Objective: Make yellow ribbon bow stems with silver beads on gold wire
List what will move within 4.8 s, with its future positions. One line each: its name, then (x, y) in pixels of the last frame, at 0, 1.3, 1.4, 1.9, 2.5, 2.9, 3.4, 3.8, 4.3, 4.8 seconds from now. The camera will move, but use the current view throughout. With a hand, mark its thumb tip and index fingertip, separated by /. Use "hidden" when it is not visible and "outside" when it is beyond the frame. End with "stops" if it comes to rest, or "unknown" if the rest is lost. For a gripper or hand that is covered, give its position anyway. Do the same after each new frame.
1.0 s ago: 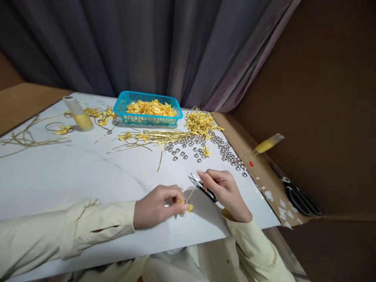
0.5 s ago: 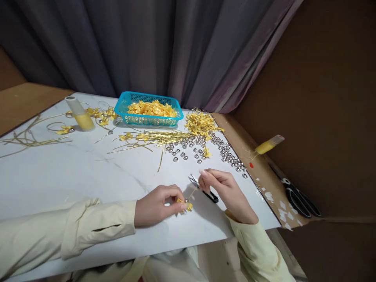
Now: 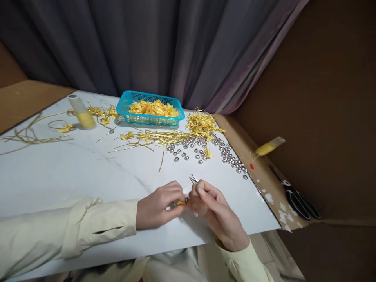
left hand: (185, 205)/(183, 211) (186, 207)/(184, 215) (186, 207)/(183, 215) (186, 207)/(185, 214) (186, 206)/(185, 212) (186, 208)/(183, 217) (187, 191)/(181, 193) (186, 201)/(189, 202) (185, 199)/(188, 194) (191, 199)/(184, 204)
right hand: (199, 189)/(203, 202) (220, 186)/(227, 230) (218, 187)/(228, 232) (186, 217)/(192, 199) (203, 206)/(195, 212) (203, 201)/(197, 213) (202, 192)/(187, 192) (196, 187)/(183, 187) (195, 189)/(183, 188) (198, 186)/(190, 181)

